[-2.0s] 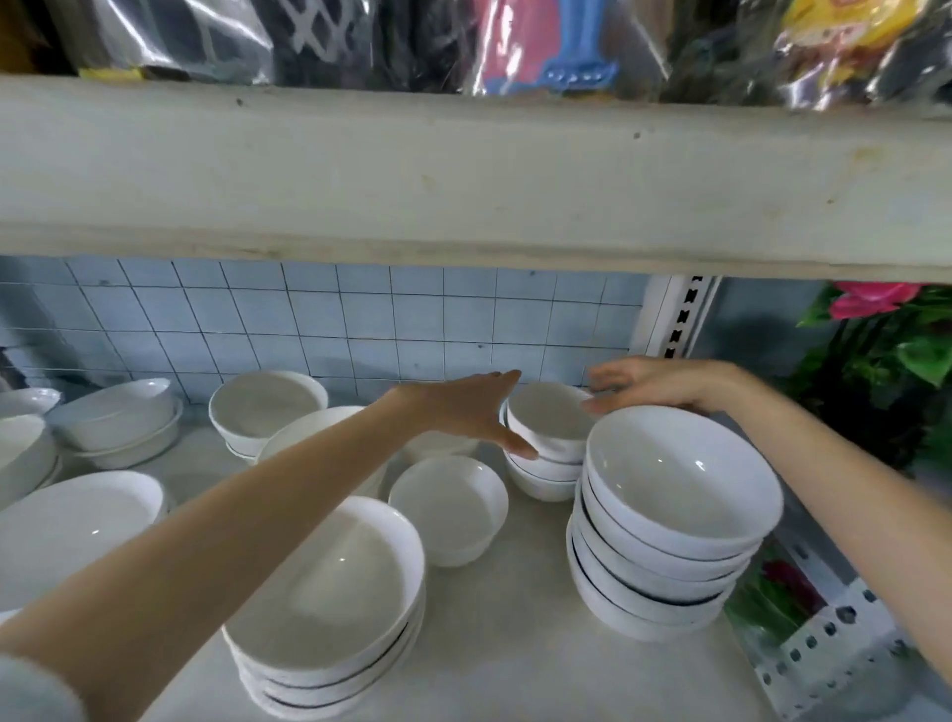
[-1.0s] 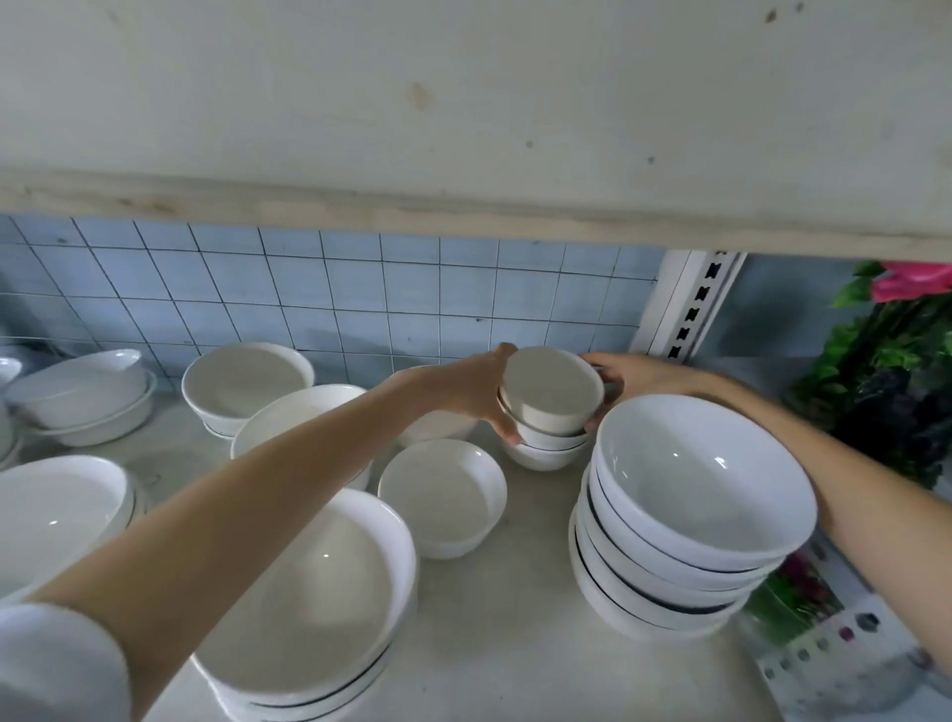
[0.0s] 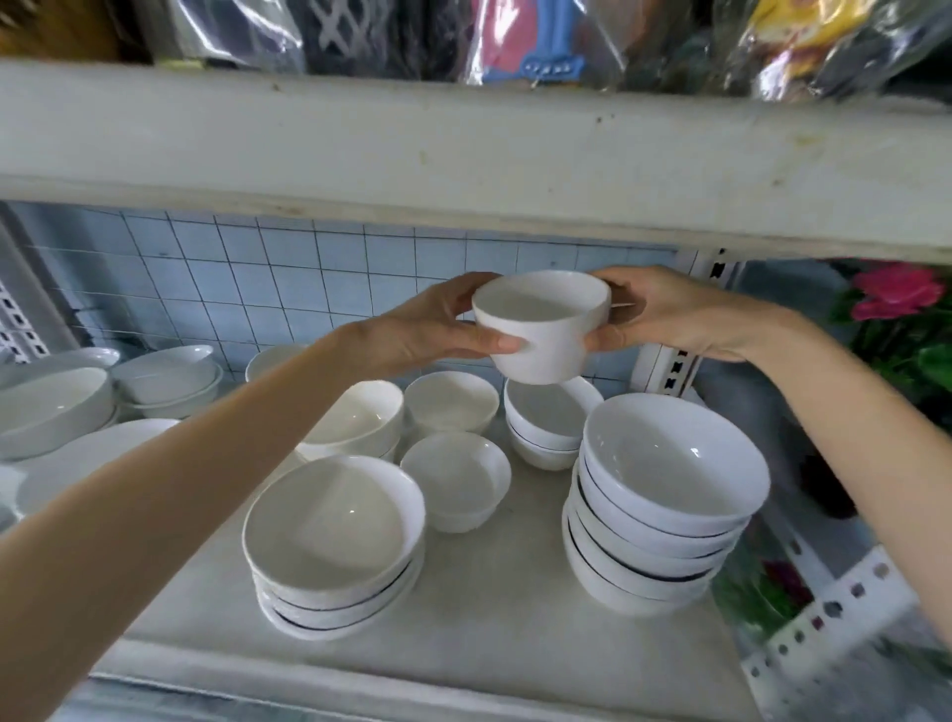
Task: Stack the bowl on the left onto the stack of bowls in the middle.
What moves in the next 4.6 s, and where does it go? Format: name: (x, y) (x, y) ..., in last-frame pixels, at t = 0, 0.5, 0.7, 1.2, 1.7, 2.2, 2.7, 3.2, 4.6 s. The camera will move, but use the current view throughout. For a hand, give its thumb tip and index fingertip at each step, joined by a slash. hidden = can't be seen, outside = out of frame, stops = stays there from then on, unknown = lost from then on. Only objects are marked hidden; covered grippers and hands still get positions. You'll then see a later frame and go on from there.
deep white bowl: (541, 323) (445, 380) (373, 396) (37, 344) outside outside outside outside outside
left hand: (511, 355)/(517, 294) (416, 419)/(418, 314) (345, 457)/(342, 326) outside/(54, 273) outside outside outside outside outside
right hand: (587, 351)/(565, 299) (485, 413)/(459, 332) (413, 417)/(400, 351) (109, 357)/(129, 305) outside outside outside outside outside

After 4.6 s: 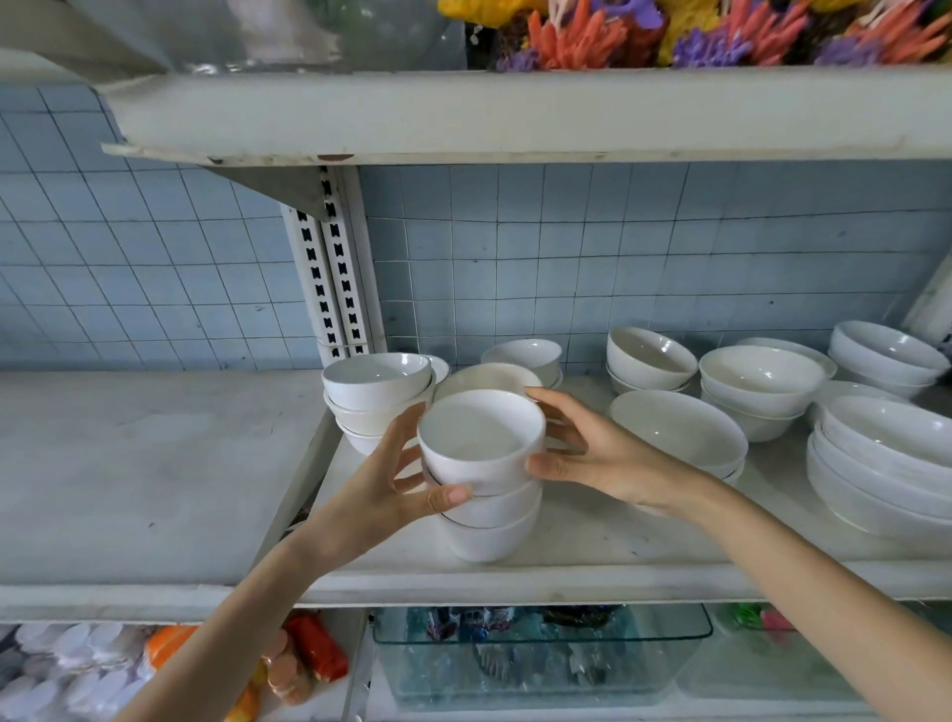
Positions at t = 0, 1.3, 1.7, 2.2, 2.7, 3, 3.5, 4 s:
deep white bowl: (480, 441) (371, 442) (373, 441) (372, 440) stops
stack of two deep white bowls: (486, 523) (383, 522) (386, 519) (387, 517) (374, 520) stops
cream bowl: (488, 380) (488, 380) (488, 401) (489, 405) (505, 368) (535, 370) (626, 365) (717, 370)
left hand: (471, 502)/(442, 400) (393, 547)/(345, 433) (425, 532)/(331, 437) (427, 516)/(323, 432) (402, 479)/(282, 419) (509, 399)/(430, 320) (625, 344)/(584, 334) (721, 362)/(669, 335)
right hand: (531, 471)/(513, 392) (390, 517)/(404, 422) (492, 437)/(493, 417) (497, 430)/(496, 428) (522, 368)/(526, 358) (560, 370)/(565, 355) (668, 367)/(685, 320) (788, 353)/(729, 349)

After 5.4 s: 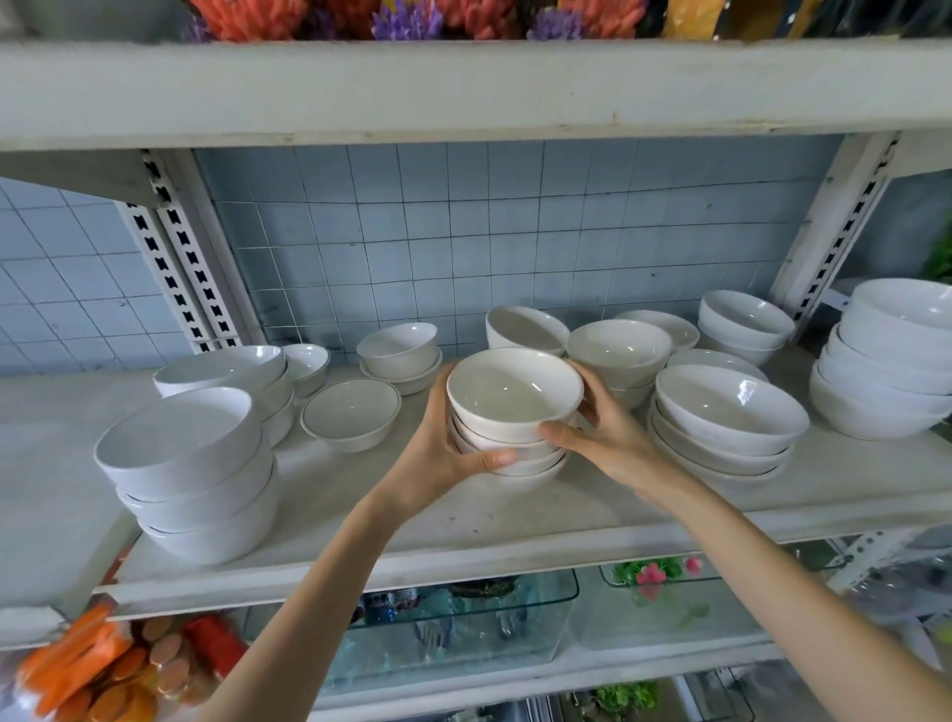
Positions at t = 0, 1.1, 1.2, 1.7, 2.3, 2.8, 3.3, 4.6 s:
cream bowl: (515, 393) (480, 345) (477, 340) (473, 325) (465, 342) stops
stack of three cream bowls: (513, 460) (475, 413) (473, 406) stops
cream bowl: (619, 351) (619, 351) (619, 351) (619, 351) (608, 351) (607, 356) (609, 331) (465, 327)
left hand: (524, 457)/(482, 371) (489, 426)/(425, 344) (478, 419)/(423, 341) (484, 399)/(438, 333) (488, 361)/(431, 322) (484, 365)/(436, 324) (493, 358)/(449, 323) (486, 363)/(445, 325)
right hand: (537, 427)/(546, 360) (487, 394)/(507, 348) (484, 387)/(505, 342) (502, 379)/(518, 328) (619, 382)/(612, 378) (622, 366)/(624, 365) (627, 333)/(621, 324) (489, 343)/(480, 333)

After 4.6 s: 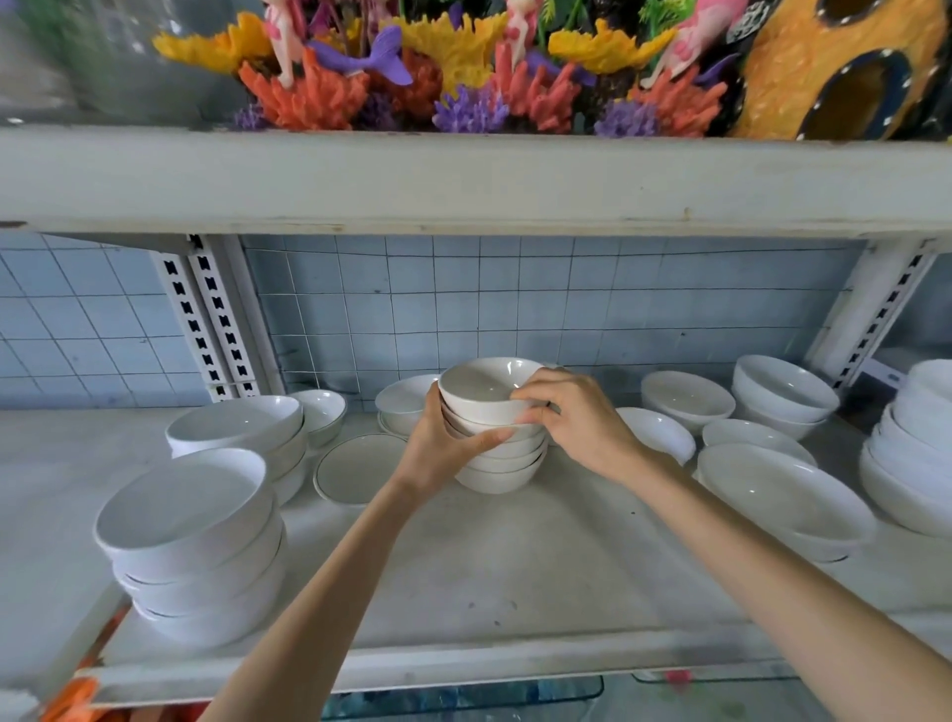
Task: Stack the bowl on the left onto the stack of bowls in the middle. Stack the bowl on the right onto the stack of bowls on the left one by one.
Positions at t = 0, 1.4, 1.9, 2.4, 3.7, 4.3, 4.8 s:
small white bowl: (654, 435) (654, 435) (654, 435) (626, 476) (588, 584) (540, 586) (525, 567)
left hand: (516, 434)/(471, 385) (439, 451)/(396, 403) (365, 493)/(338, 471) (355, 506)/(333, 484) (592, 582)/(538, 491) (479, 538)/(478, 510) (410, 413)/(379, 392)
right hand: (519, 409)/(509, 398) (554, 466)/(582, 403) (616, 467)/(615, 440) (611, 476)/(609, 478) (562, 577)/(592, 499) (535, 593)/(559, 496) (536, 595)/(558, 491)

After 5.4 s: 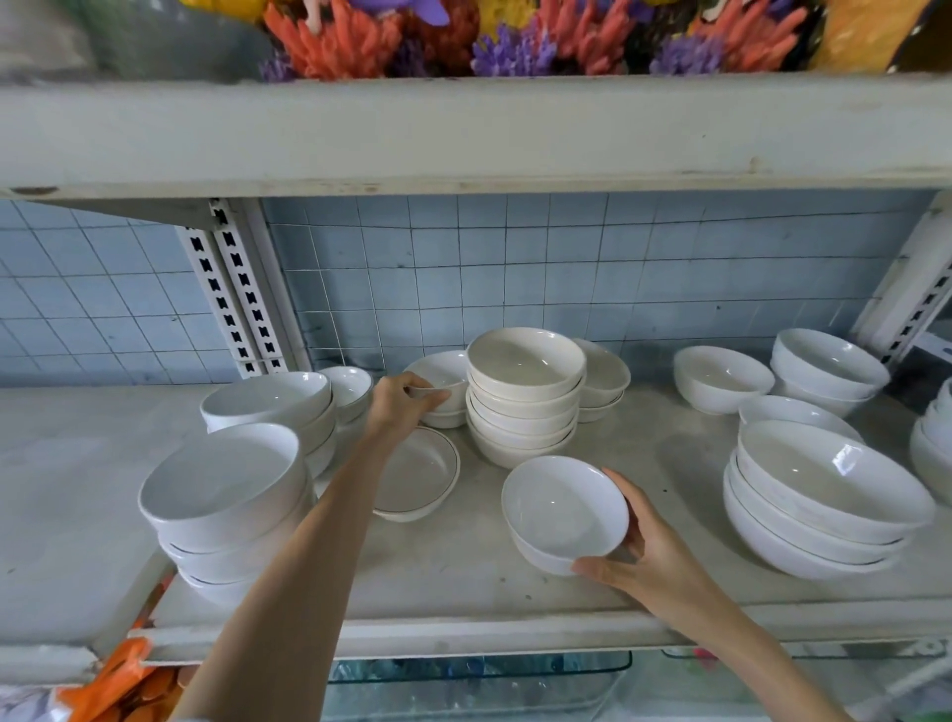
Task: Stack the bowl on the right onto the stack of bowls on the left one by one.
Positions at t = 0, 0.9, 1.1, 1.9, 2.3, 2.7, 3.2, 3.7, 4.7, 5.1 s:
small white bowl: (564, 514) (565, 516) (566, 517) (564, 561) stops
small white bowl: (439, 378) (412, 363) (440, 395) (570, 497) stops
cream bowl: (604, 372) (604, 372) (604, 372) (604, 372) (604, 372) (604, 372) (604, 372) (604, 372) (601, 370) (612, 326)
left hand: (448, 392)/(432, 390) (424, 391)/(407, 397) (451, 444)/(433, 449) (556, 533)/(537, 525) (559, 537)/(534, 528) (589, 571)/(522, 461) (566, 538)/(516, 457) (579, 570)/(511, 456) (581, 572)/(516, 456) (586, 575)/(518, 455)
right hand: (574, 575)/(589, 469) (577, 577)/(586, 474) (577, 575)/(588, 473) (579, 576)/(589, 478) (586, 567)/(592, 478) (587, 550)/(592, 473) (628, 503)/(601, 460) (590, 387)/(596, 365) (615, 380)/(599, 363) (627, 339)/(629, 322)

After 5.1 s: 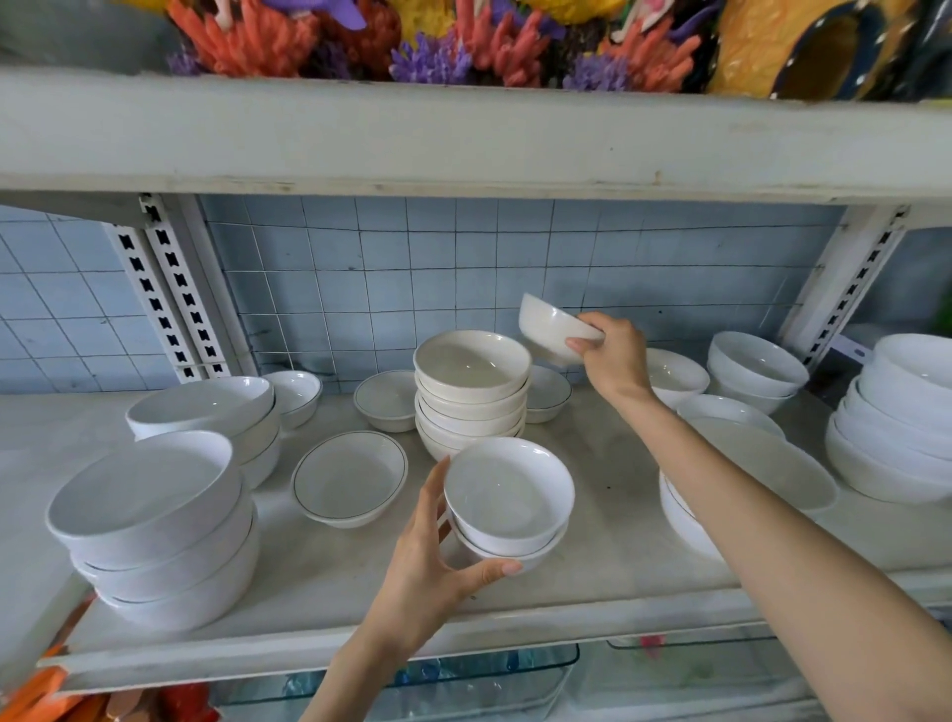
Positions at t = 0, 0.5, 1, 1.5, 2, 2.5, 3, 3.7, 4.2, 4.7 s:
cream bowl: (558, 329) (529, 291) (469, 342) (470, 351) stops
shallow bowl with dark rim line: (350, 478) (350, 478) (350, 478) (350, 478) (350, 478) (350, 478) (351, 477) (357, 509) (344, 515) (370, 503)
left hand: (525, 571)/(463, 456) (525, 569)/(460, 456) (523, 565)/(461, 456) (518, 565)/(458, 457) (517, 565)/(455, 458) (414, 512)/(324, 458) (331, 505)/(306, 465) (396, 546)/(328, 503) (382, 561)/(313, 499) (400, 556)/(318, 480)
right hand: (571, 341)/(573, 325) (554, 306)/(555, 277) (501, 362)/(490, 336) (499, 376)/(490, 349) (501, 374)/(488, 365) (474, 371)/(470, 343) (354, 513)/(377, 444) (391, 525)/(392, 476) (365, 531)/(369, 491) (571, 467)/(548, 440)

